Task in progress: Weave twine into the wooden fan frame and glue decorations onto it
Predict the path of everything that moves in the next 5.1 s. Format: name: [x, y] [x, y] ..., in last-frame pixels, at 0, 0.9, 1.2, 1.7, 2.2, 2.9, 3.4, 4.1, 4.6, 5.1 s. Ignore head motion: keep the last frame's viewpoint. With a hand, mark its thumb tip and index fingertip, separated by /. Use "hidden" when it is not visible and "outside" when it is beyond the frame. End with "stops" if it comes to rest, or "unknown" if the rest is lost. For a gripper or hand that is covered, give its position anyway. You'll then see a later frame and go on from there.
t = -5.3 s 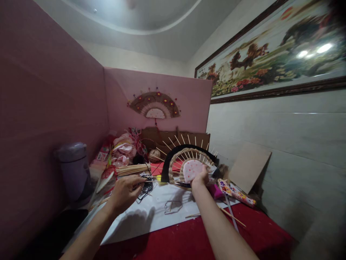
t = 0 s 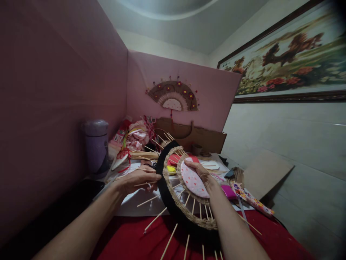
woven wooden fan frame: [184, 194] [183, 195] [183, 195] [184, 195] [182, 198] [182, 199] [180, 200] [174, 193] stops
left hand: [161, 176]/[157, 184] [158, 177]/[152, 184] [160, 176]/[156, 184] [154, 173]/[156, 169] [155, 170]/[154, 174] [154, 171]/[152, 173] [156, 173]/[147, 176] [153, 170]/[152, 171] [152, 170]/[154, 170] [153, 169]/[155, 168]
right hand: [184, 162]/[179, 163] [185, 164]/[183, 169] [186, 164]/[182, 169] [184, 162]/[179, 164] [182, 166]/[178, 171] [182, 167]/[178, 173] [180, 169]/[177, 175] [179, 162]/[180, 172] [185, 155]/[184, 161] [209, 161]/[207, 164]

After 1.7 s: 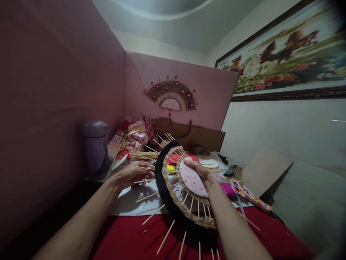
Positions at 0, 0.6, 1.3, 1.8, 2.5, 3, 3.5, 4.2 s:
woven wooden fan frame: [183, 194] [182, 197] [182, 198] [180, 199] [173, 192] [173, 190] [174, 191] hidden
left hand: [153, 172]/[156, 169] [154, 169]/[154, 173] [154, 170]/[151, 173] [155, 172]/[147, 176] [153, 170]/[152, 171] [152, 169]/[153, 169] [152, 169]/[154, 167] unknown
right hand: [183, 161]/[178, 164] [181, 165]/[177, 171] [181, 166]/[178, 172] [179, 168]/[176, 174] [178, 162]/[180, 171] [184, 155]/[184, 160] [208, 160]/[206, 162] [244, 184]/[242, 184]

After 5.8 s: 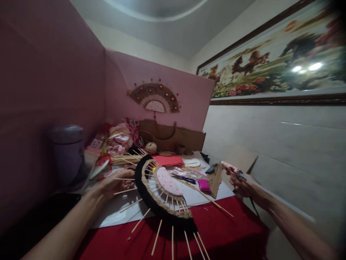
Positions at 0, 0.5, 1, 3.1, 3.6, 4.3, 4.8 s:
woven wooden fan frame: [160, 192] [160, 193] [161, 194] [150, 162] stops
floral hot glue gun: hidden hidden [226, 176] [198, 177] [163, 154] [160, 153] [154, 151]
left hand: [136, 175]/[138, 173] [137, 176]/[138, 174] [138, 176]/[139, 174] [141, 172]/[141, 170] [146, 171]/[144, 169] stops

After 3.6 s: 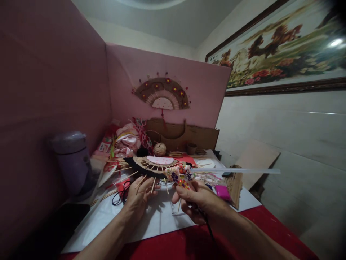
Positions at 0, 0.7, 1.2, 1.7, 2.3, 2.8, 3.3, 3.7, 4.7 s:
floral hot glue gun: [182, 178] [175, 175] [172, 174] [172, 173] [171, 173] [170, 174] [171, 175] [173, 175] [179, 166]
left hand: [157, 179]/[154, 176] [157, 175]/[154, 180] [158, 178]/[155, 181] [158, 176]/[156, 181] [159, 175]/[156, 183] [160, 176]/[159, 185] [161, 177]/[160, 185] [159, 178]/[160, 184] [160, 171]/[157, 168]
right hand: [175, 185]/[175, 200] [171, 181]/[176, 196] [168, 177]/[176, 191] [168, 176]/[175, 193] [167, 176]/[175, 194] [166, 175]/[174, 193] [165, 185]/[175, 193] [168, 179]/[177, 194] [174, 170]/[180, 188]

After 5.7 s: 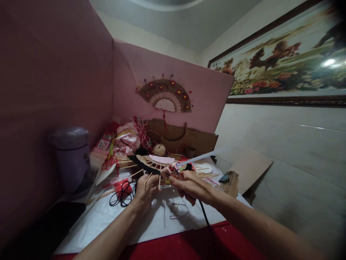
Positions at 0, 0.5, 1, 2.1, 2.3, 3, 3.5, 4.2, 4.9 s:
woven wooden fan frame: [159, 166] [159, 167] [159, 166] [161, 166] [161, 167] [162, 169] [165, 174] stops
floral hot glue gun: [173, 173] [175, 172] [174, 172] [176, 172] [176, 171] [188, 164] [191, 169] stops
left hand: [161, 176]/[159, 175] [163, 176]/[163, 173] [162, 175]/[162, 175] [166, 174]/[165, 175] [165, 174]/[163, 177] [148, 199]/[149, 203] [158, 185]/[160, 186] [164, 190]/[165, 190] [165, 192]/[165, 194]
right hand: [167, 177]/[182, 195] [170, 174]/[184, 196] [169, 175]/[183, 193] [170, 176]/[185, 194] [172, 174]/[185, 192] [191, 164]/[183, 177] [192, 168]/[182, 177] [185, 174]/[187, 193] [188, 172]/[186, 187]

